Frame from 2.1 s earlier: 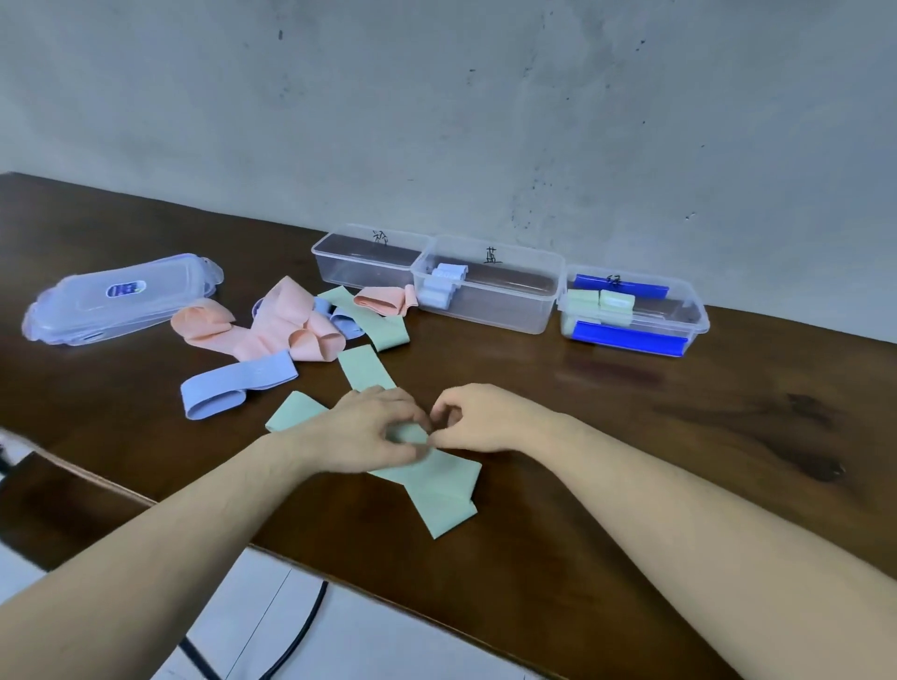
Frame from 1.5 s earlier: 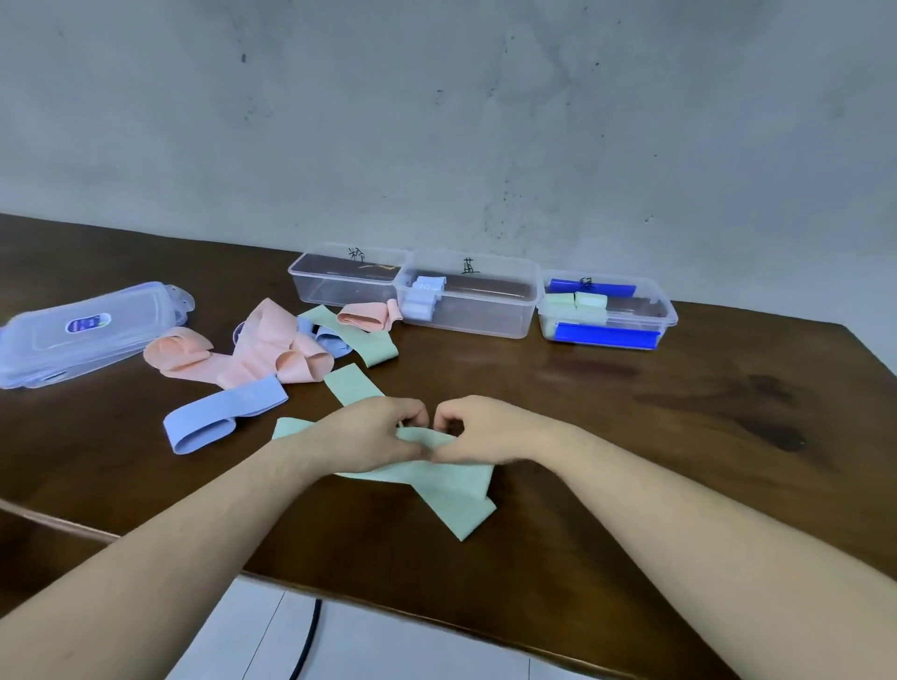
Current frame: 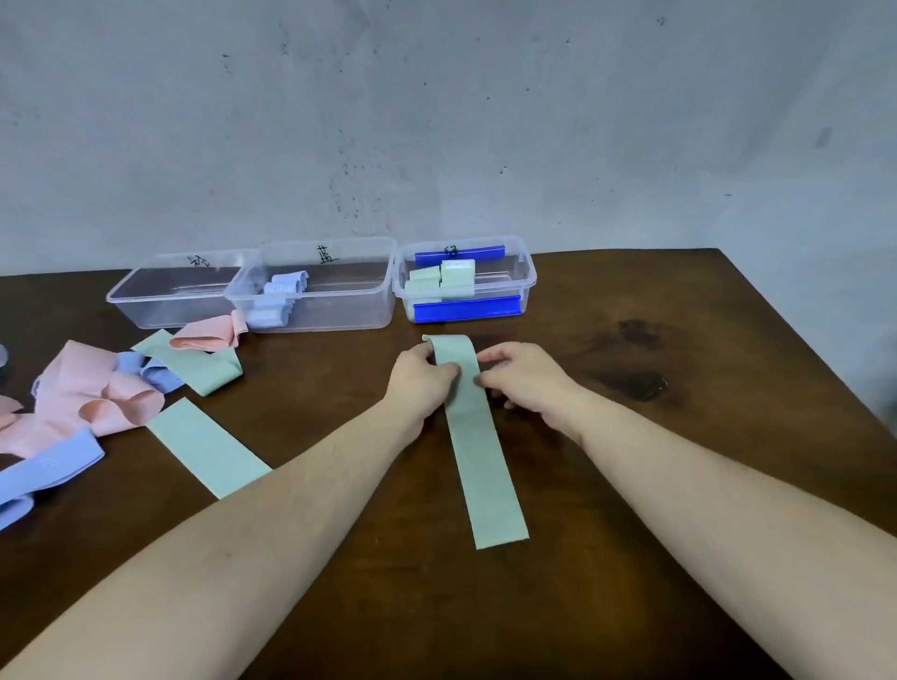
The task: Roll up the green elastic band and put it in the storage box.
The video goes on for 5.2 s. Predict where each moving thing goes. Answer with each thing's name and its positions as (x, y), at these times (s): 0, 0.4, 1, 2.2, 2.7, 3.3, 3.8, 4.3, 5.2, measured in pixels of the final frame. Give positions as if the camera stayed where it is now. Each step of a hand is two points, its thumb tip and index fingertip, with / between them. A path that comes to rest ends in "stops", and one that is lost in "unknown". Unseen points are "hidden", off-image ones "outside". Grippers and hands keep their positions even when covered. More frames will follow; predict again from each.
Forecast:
green elastic band: (475, 432) (470, 433) (476, 432) (460, 456) (469, 486) stops
left hand: (454, 359)/(442, 342) (442, 366)/(425, 340) (474, 441)/(482, 431) (479, 546)/(482, 531) (476, 574)/(486, 566) (485, 587)/(490, 560) (478, 570)/(488, 545) (483, 564)/(486, 539) (477, 568)/(487, 544)
right hand: (475, 377)/(471, 359) (479, 382)/(470, 369) (508, 422)/(496, 421) (497, 539)/(488, 533) (506, 567)/(492, 558) (502, 563)/(490, 555) (496, 575)/(480, 551) (500, 560)/(490, 554) (506, 562)/(489, 540)

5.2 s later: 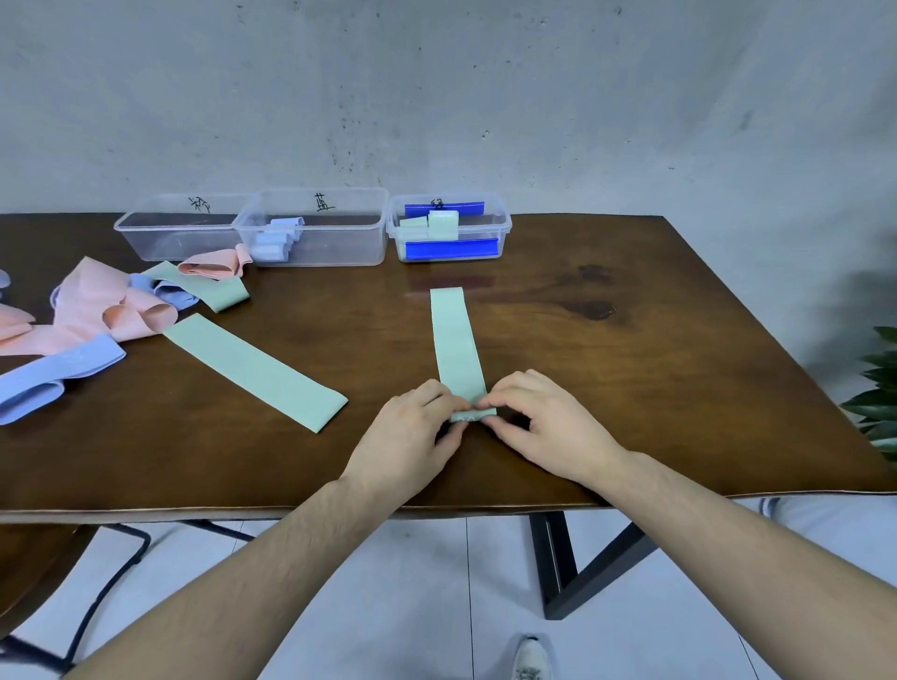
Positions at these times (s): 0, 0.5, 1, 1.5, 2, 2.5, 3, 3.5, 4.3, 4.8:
left hand: (463, 422)/(471, 406) (460, 424)/(468, 410) (457, 407)/(463, 395) (456, 401)/(461, 392) (457, 405)/(459, 387) (459, 426)/(459, 410) (459, 416)/(463, 399) (458, 413)/(460, 395) (457, 407)/(462, 387) (458, 405)/(461, 381)
right hand: (486, 418)/(473, 405) (482, 428)/(473, 413) (483, 410)/(470, 400) (478, 414)/(471, 398) (479, 406)/(469, 390) (481, 428)/(470, 410) (479, 422)/(467, 405) (480, 423)/(466, 403) (477, 408)/(469, 391) (476, 406)/(464, 386)

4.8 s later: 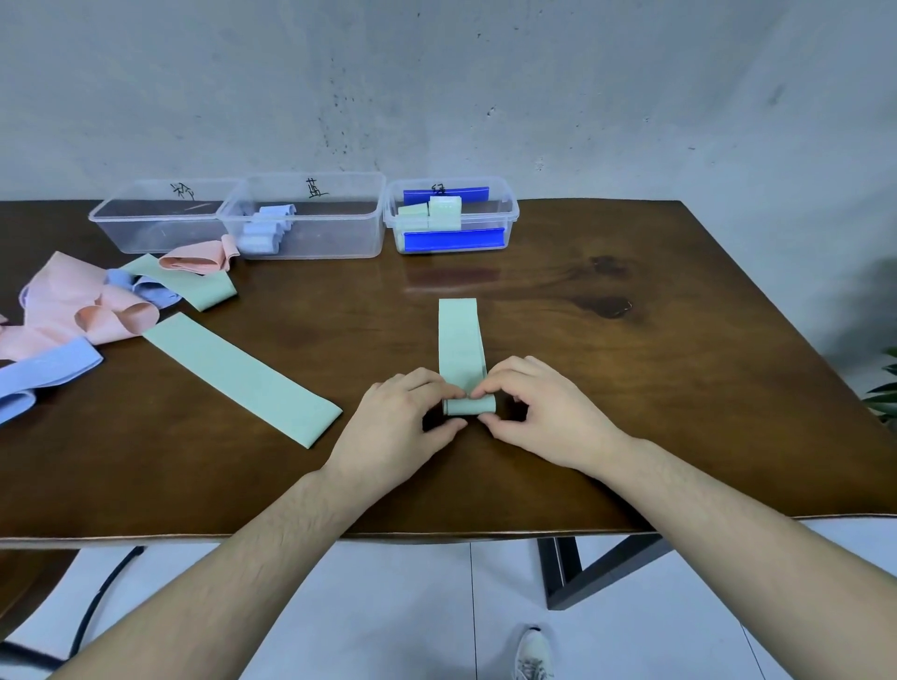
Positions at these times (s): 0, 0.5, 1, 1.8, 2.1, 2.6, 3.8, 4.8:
green elastic band: (462, 367) (469, 396) (468, 395) (469, 389) (469, 388) (466, 384) (467, 414) (471, 421)
left hand: (463, 416)/(465, 390) (464, 448)/(467, 426) (463, 443)/(466, 420) (464, 433)/(471, 405) (459, 426)/(470, 403) (459, 416)/(463, 393) (460, 447)/(465, 428) (463, 451)/(466, 425)
right hand: (482, 418)/(469, 396) (492, 450)/(478, 427) (489, 449)/(475, 415) (487, 433)/(477, 406) (484, 433)/(473, 395) (483, 417)/(468, 396) (490, 446)/(477, 420) (489, 452)/(479, 425)

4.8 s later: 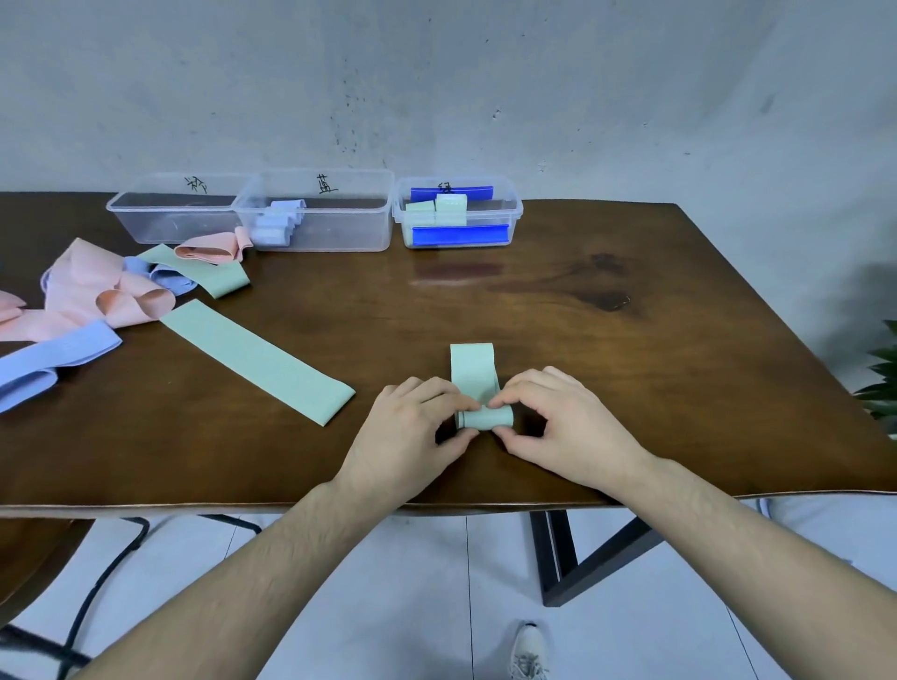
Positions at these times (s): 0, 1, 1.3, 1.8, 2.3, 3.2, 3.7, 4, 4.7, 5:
green elastic band: (479, 401) (478, 388) (478, 385) (477, 379) (484, 420) (484, 422) (483, 413) (482, 408) (484, 389) (486, 366)
left hand: (471, 429)/(474, 405) (467, 403)/(471, 382) (465, 401)/(471, 381) (465, 400)/(468, 372) (467, 439)/(474, 414) (469, 431)/(474, 415) (468, 418)/(470, 400) (464, 410)/(470, 390) (472, 399)/(481, 372) (474, 374)/(477, 342)
right hand: (496, 430)/(487, 405) (496, 409)/(482, 385) (494, 404)/(480, 376) (492, 398)/(480, 368) (498, 439)/(486, 410) (496, 441)/(484, 411) (493, 426)/(487, 400) (491, 423)/(484, 392) (490, 402)/(483, 371) (495, 375)/(486, 345)

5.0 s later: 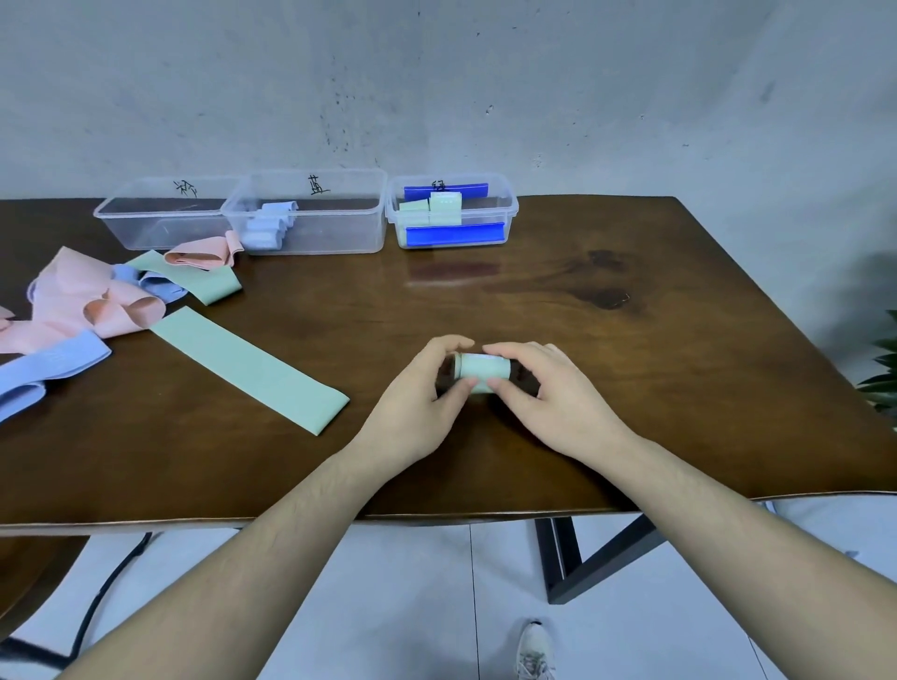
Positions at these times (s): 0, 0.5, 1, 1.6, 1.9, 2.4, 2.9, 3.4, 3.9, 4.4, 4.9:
green elastic band: (482, 370) (484, 316) (490, 275) (510, 229) (495, 205) (456, 163) (468, 191) (457, 207) (454, 219) (449, 224) (447, 223)
left hand: (470, 379)/(472, 346) (466, 305)/(467, 291) (470, 259)/(491, 266) (502, 216)/(518, 228) (497, 193)/(475, 188) (455, 156)/(466, 155) (439, 204)/(447, 195) (442, 211)/(451, 200) (438, 215)/(445, 207) stops
right hand: (492, 379)/(482, 348) (478, 311)/(472, 296) (474, 289)/(480, 253) (494, 241)/(493, 202) (507, 208)/(491, 186) (473, 177)/(466, 157) (477, 197)/(476, 184) (468, 207)/(464, 199) (469, 222)/(462, 217) (463, 225)/(459, 223) (455, 225)/(460, 219)

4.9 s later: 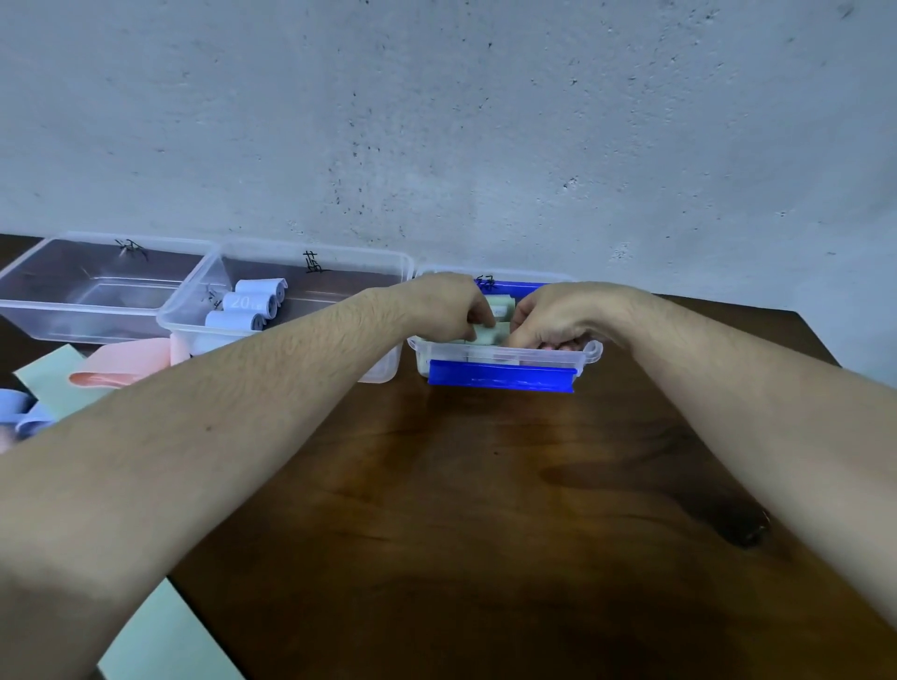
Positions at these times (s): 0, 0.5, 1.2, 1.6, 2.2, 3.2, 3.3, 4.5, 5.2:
green elastic band: (493, 352) (492, 345) (485, 340) (486, 335) (487, 330) (488, 335) (488, 335) (489, 334) (493, 328)
left hand: (476, 327)/(494, 312) (476, 323)/(490, 303) (475, 327)/(486, 312) (479, 328)/(495, 298) (482, 334)/(494, 293) (477, 310)/(494, 311) (477, 308)/(494, 310) (484, 333)/(486, 312) (490, 321)/(498, 302)
right hand: (506, 358)/(513, 347) (506, 342)/(514, 325) (494, 340)/(496, 332) (493, 336)/(498, 331) (497, 338)/(502, 319) (501, 336)/(505, 332) (502, 333)/(506, 334) (506, 342)/(512, 338) (511, 293)/(522, 291)

